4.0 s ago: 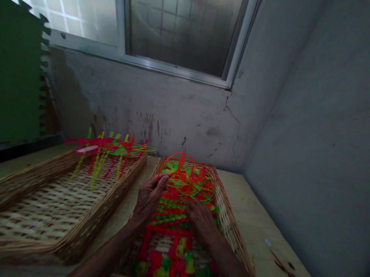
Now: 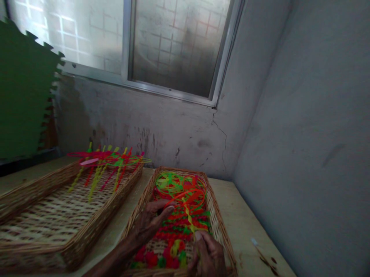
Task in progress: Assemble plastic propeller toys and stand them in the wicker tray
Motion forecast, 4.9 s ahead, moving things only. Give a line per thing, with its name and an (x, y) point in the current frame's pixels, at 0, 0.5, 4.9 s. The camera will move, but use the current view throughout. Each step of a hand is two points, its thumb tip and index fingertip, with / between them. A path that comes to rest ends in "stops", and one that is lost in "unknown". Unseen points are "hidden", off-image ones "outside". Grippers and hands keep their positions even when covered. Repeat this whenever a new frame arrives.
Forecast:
yellow twisted plastic stick: (190, 219) (188, 219) (186, 207)
left hand: (173, 208)/(177, 209) (174, 209)/(176, 214) (182, 190)/(179, 198)
right hand: (197, 232)/(192, 253) (194, 234)/(191, 246) (193, 232)/(187, 239)

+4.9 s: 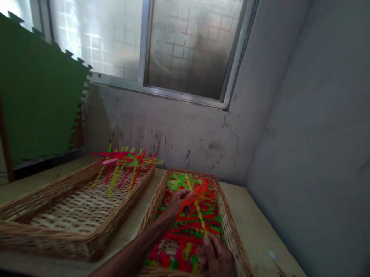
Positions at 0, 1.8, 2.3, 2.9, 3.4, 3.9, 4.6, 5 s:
orange plastic propeller ring: (195, 197) (196, 207) (198, 215) (198, 212) (199, 226) (202, 223) (202, 225) (208, 231)
yellow twisted plastic stick: (198, 210) hidden (194, 209) (194, 208) (191, 206) (192, 207) (189, 202) (193, 203)
left hand: (195, 192)/(192, 200) (197, 202)/(195, 207) (199, 211)/(192, 221) (199, 211)/(195, 217) (200, 215)/(198, 217) (202, 221)/(201, 222) (201, 212)/(198, 217) (204, 215)/(201, 220)

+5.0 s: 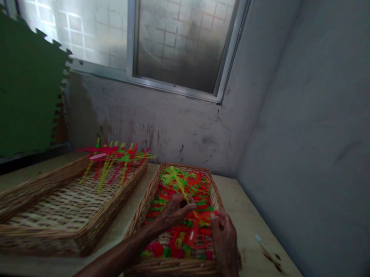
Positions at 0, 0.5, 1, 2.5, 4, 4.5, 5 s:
orange plastic propeller ring: (200, 220) (204, 222) (204, 218) (186, 210) (185, 206) (186, 211) (180, 201)
yellow twisted plastic stick: (185, 195) (195, 197) (198, 192) (194, 209) (184, 192) (177, 190) (179, 190)
left hand: (196, 206)/(193, 211) (203, 211)/(200, 216) (206, 207)/(201, 212) (184, 204)/(182, 206) (179, 210)/(171, 219) (182, 213)/(180, 216) (176, 203)/(176, 206)
right hand: (214, 213)/(214, 213) (212, 208)/(210, 199) (214, 202)/(212, 195) (200, 205)/(196, 215) (186, 218)/(184, 225) (182, 217)/(187, 224) unknown

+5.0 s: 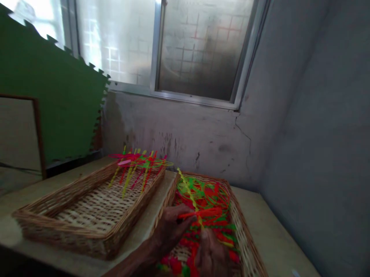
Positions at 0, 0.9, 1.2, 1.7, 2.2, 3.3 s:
orange plastic propeller ring: (200, 214) (205, 209) (206, 207) (207, 207) (208, 207) (210, 205)
yellow twisted plastic stick: (198, 201) (201, 201) (199, 202) (208, 210) (205, 206) (210, 212)
left hand: (196, 216)/(196, 220) (202, 216)/(203, 218) (202, 216)/(202, 218) (203, 212)/(203, 213) (205, 214)/(204, 217) (205, 209)/(203, 214)

